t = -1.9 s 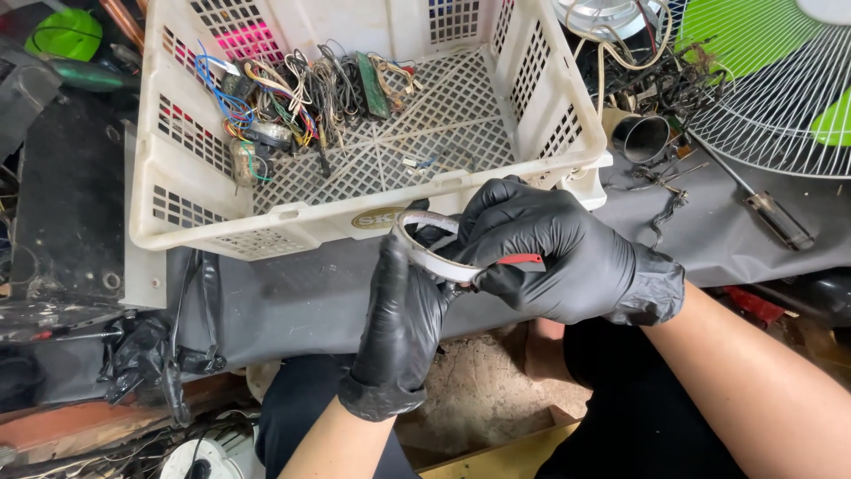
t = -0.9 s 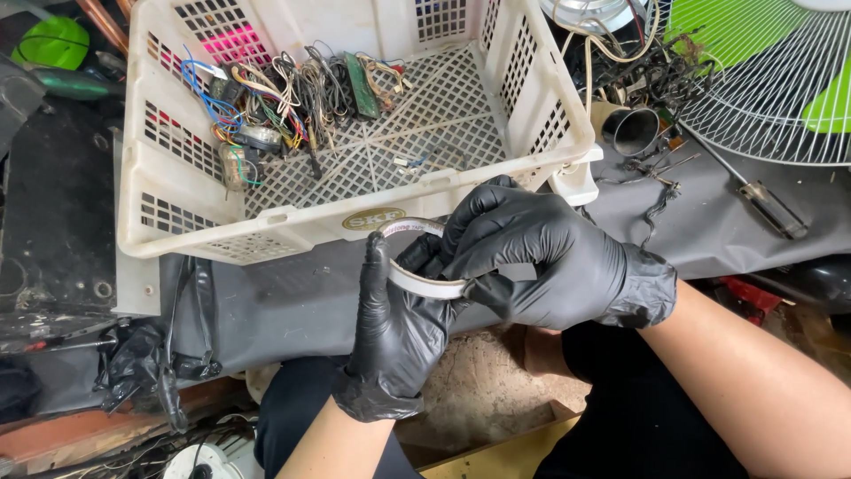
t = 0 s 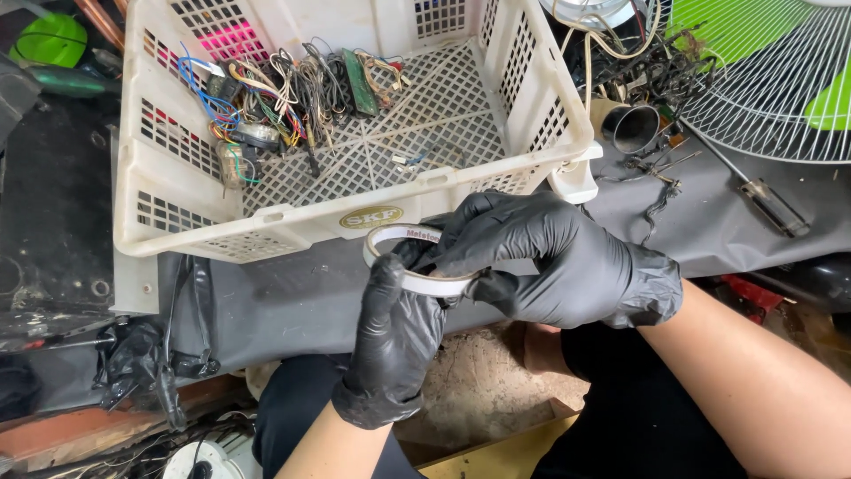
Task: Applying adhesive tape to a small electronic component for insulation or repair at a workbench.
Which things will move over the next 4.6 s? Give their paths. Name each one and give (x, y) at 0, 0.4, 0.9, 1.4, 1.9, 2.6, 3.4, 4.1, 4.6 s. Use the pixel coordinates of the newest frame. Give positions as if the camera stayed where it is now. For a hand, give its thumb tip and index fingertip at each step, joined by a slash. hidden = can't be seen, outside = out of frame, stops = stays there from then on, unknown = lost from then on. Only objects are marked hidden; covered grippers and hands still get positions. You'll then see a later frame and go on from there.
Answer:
white tape roll: (420, 259) (420, 252) (425, 245) (416, 249) (424, 256) (428, 261) (437, 252) (401, 282) (454, 278)
left hand: (393, 256)/(443, 212) (368, 237)/(477, 201) (415, 258)/(406, 196) (366, 223)/(466, 195) (426, 258)/(425, 203) (364, 223)/(485, 193) (379, 232)/(435, 208) (333, 261)/(358, 252) (446, 277)/(421, 320)
right hand: (474, 275)/(440, 268) (463, 266)/(444, 256) (473, 258)/(448, 254) (453, 258)/(427, 259) (475, 262)/(442, 270) (464, 285)/(446, 264) (473, 274)/(462, 259) (508, 211)/(462, 231) (475, 303)/(461, 314)

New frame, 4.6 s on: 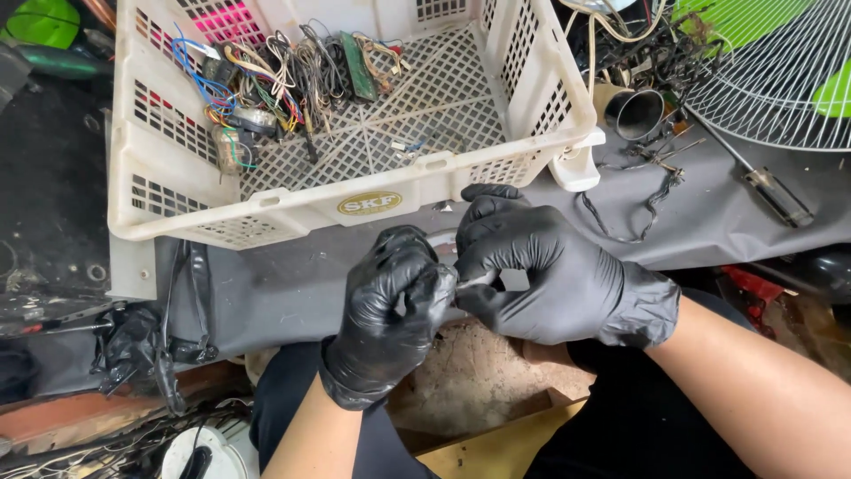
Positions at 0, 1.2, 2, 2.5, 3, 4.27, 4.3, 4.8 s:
white tape roll: (452, 263) (449, 289) (448, 290) (433, 306) (420, 280) (448, 289) (449, 289) (450, 296)
left hand: (443, 262)/(418, 306) (420, 259)/(434, 286) (421, 270)/(423, 295) (449, 278)/(423, 274) (454, 266)/(430, 264) (438, 276)/(438, 254) (440, 278)/(439, 254) (438, 285)/(434, 260)
right hand: (473, 289)/(458, 300) (479, 303)/(459, 294) (472, 296)/(453, 299) (475, 255)/(432, 244) (454, 256)/(435, 220) (461, 299)/(463, 291) (460, 302)/(468, 295) (468, 298)/(463, 313)

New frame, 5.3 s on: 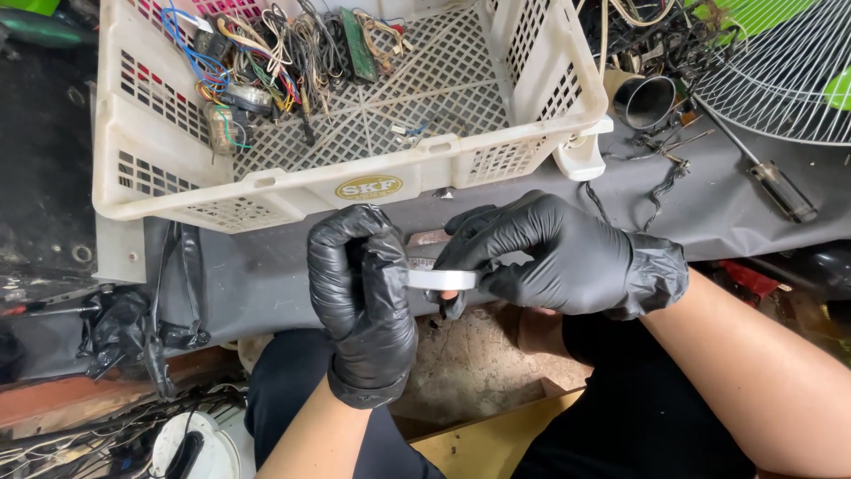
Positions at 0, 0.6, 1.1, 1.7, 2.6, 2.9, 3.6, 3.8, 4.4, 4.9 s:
white tape roll: (433, 275) (431, 277) (430, 277) (415, 264) (404, 264) (420, 255) (423, 248) (420, 246) (414, 234) (423, 237)
left hand: (378, 247)/(377, 229) (412, 234)/(412, 273) (391, 236)/(411, 246) (374, 213)/(399, 245) (364, 206)/(361, 254) (339, 223)/(372, 196) (383, 235)/(393, 221) (366, 226)/(379, 194) (387, 216)/(421, 170) (372, 212)/(420, 182)
right hand: (466, 295)/(449, 281) (463, 301)/(447, 278) (461, 298)/(441, 288) (453, 314)/(435, 281) (444, 301)/(424, 284) (459, 295)/(434, 289) (461, 280)/(440, 265) (476, 267)/(442, 249) (475, 250)/(445, 252) (470, 273)/(454, 251)

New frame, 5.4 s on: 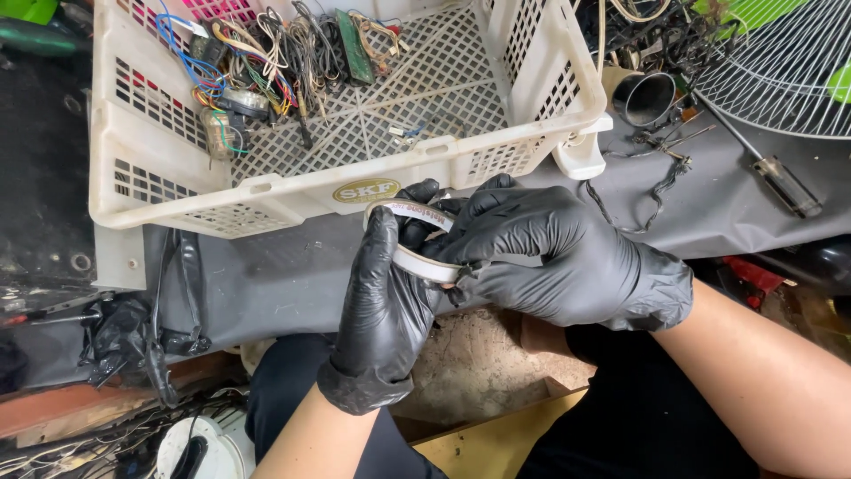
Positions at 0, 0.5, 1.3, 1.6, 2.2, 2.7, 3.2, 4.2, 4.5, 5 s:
white tape roll: (415, 242) (419, 241) (414, 240) (424, 245) (423, 231) (423, 232) (423, 226) (448, 231) (433, 230) (427, 244)
left hand: (385, 220)/(432, 186) (403, 235)/(425, 182) (377, 219)/(421, 180) (372, 210)/(442, 191) (434, 229)/(424, 167) (394, 203)/(429, 167) (418, 252)/(402, 181) (451, 244)/(433, 179) (419, 233)/(432, 184) (377, 208)/(410, 187)
right hand: (478, 296)/(454, 258) (466, 288)/(463, 267) (468, 290)/(447, 260) (483, 295)/(449, 261) (480, 272)/(443, 255) (449, 261)/(436, 245) (464, 265)/(441, 253) (485, 259)/(471, 244) (479, 256)/(456, 243) (490, 246)/(456, 264)

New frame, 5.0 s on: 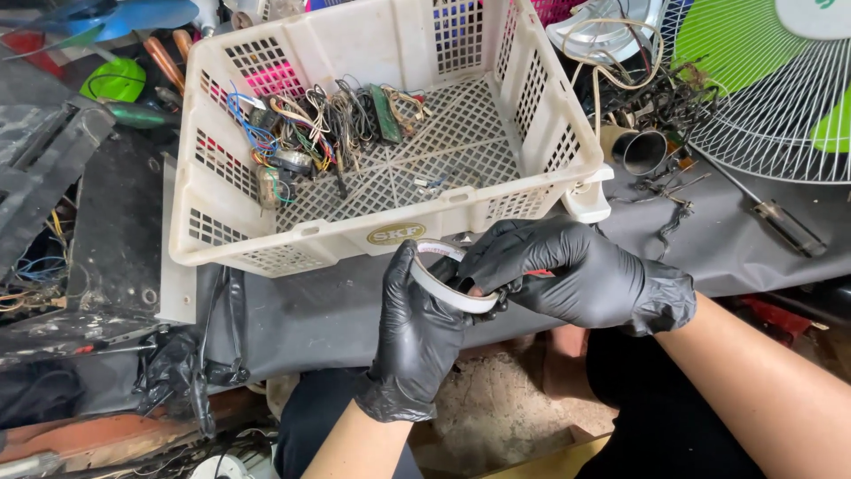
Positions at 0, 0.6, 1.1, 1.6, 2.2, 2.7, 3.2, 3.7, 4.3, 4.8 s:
white tape roll: (452, 275) (436, 265) (428, 266) (450, 266) (433, 265) (424, 280) (371, 316) (331, 319) (358, 306) (361, 316)
left hand: (409, 246)/(435, 229) (453, 266)/(431, 219) (434, 259)/(431, 217) (402, 247)/(470, 217) (473, 271)/(422, 216) (386, 257)/(453, 233) (392, 323)/(359, 256) (354, 324)/(316, 272) (335, 315)/(353, 249) (367, 333)/(356, 272)
right hand: (506, 276)/(477, 290) (474, 283)/(474, 288) (456, 288)/(447, 292) (499, 293)/(471, 286) (495, 272)/(471, 285) (469, 297)/(450, 294) (384, 349)/(401, 353) (356, 344)/(356, 345) (401, 334)/(382, 330) (399, 343)/(386, 348)

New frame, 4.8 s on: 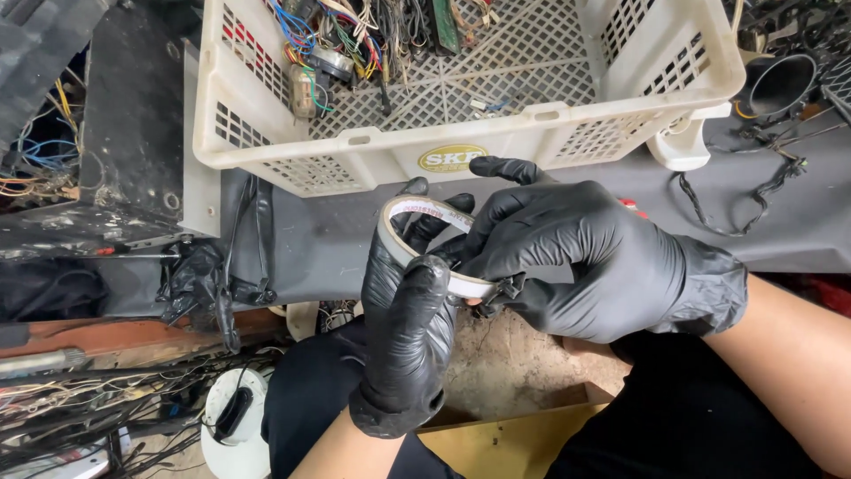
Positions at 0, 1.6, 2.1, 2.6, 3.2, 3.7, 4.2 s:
white tape roll: (433, 246) (439, 253) (473, 277) (492, 264) (488, 302) (479, 303) (477, 301)
left hand: (439, 267)/(422, 195) (367, 241)/(439, 197) (468, 286)/(474, 278) (487, 285)/(479, 271) (455, 288)/(457, 301) (451, 293)/(446, 304) (426, 311)/(432, 307)
right hand: (481, 284)/(468, 287) (511, 298)/(490, 262) (534, 283)/(503, 265) (527, 275)/(521, 262) (524, 317)/(522, 314) (538, 315)/(522, 321) (527, 314)/(507, 317)

